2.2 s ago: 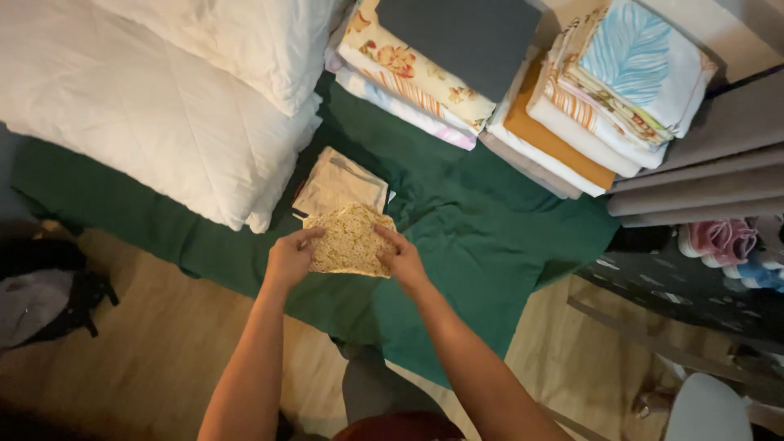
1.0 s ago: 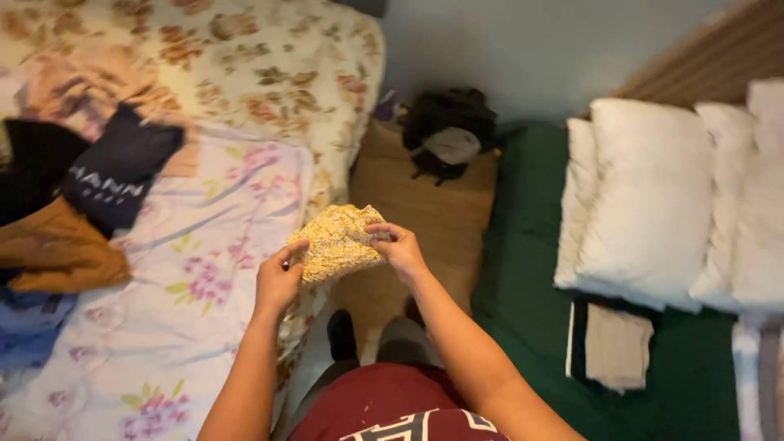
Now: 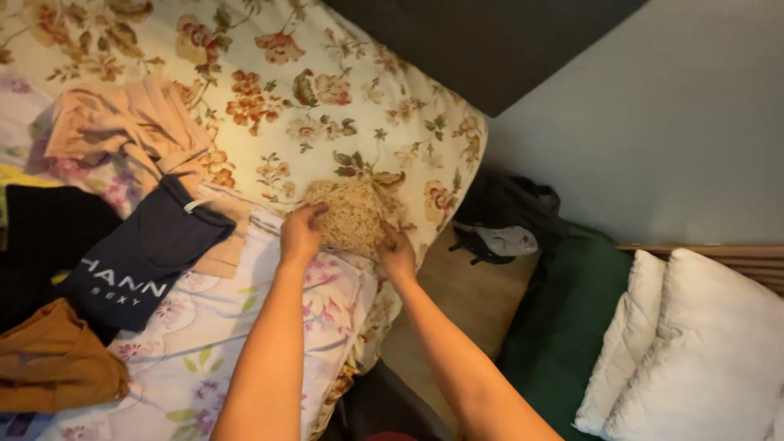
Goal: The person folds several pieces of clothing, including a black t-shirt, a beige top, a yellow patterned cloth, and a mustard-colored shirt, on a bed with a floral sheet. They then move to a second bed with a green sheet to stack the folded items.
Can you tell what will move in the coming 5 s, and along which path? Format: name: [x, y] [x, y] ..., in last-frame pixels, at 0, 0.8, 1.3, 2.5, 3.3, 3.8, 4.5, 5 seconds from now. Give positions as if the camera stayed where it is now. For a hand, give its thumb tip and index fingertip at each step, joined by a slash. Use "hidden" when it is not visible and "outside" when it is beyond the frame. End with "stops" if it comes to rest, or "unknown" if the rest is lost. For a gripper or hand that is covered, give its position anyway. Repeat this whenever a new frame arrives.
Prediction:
yellow patterned cloth: [352, 216] [348, 199] stops
mustard-colored shirt: [51, 365] [0, 348] [5, 366] outside outside outside outside outside
left hand: [316, 224]/[325, 209] [122, 309]/[89, 297] [124, 366]/[107, 367] outside outside outside outside outside
right hand: [375, 244]/[382, 226] [280, 303]/[273, 291] [239, 394]/[230, 379] outside outside outside outside [379, 400]/[370, 391]

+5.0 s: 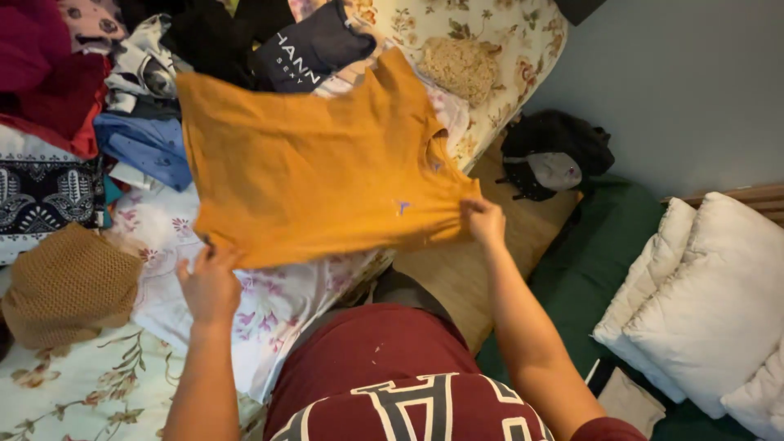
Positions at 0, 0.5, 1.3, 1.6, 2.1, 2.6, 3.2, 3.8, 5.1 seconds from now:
mustard-colored shirt: [321, 172] [322, 209] [316, 205] [318, 211] [326, 218] [320, 216] [332, 204] [359, 77] [330, 208]
left hand: [225, 270]/[244, 253] [239, 292]/[240, 290] [217, 207]/[202, 216] [218, 205]/[203, 216] [229, 211]/[216, 229] [212, 208]/[214, 227] [169, 179]/[176, 191] [123, 155]/[131, 155] [383, 201]/[376, 203]
right hand: [468, 211]/[463, 201] [435, 235]/[431, 223] [297, 156]/[291, 145] [287, 155]/[284, 146] [307, 161]/[309, 137] [453, 160]/[470, 153] [486, 150]/[482, 156] [583, 60]/[573, 57] [433, 167]/[436, 158]

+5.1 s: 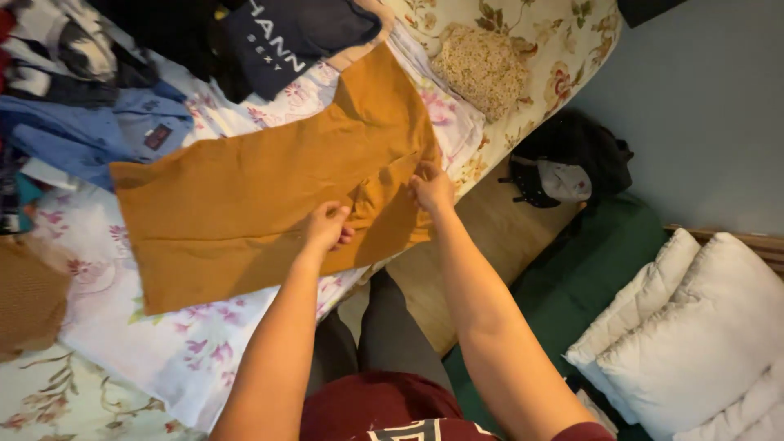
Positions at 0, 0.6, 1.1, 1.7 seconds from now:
mustard-colored shirt: [279, 208] [262, 200] [269, 198] [292, 184]
left hand: [345, 209]/[338, 207] [339, 193]/[341, 206] [348, 230]/[350, 224] [236, 174]/[235, 157]
right hand: [412, 179]/[418, 167] [402, 181]/[402, 176] [413, 209]/[418, 201] [422, 136]/[435, 128]

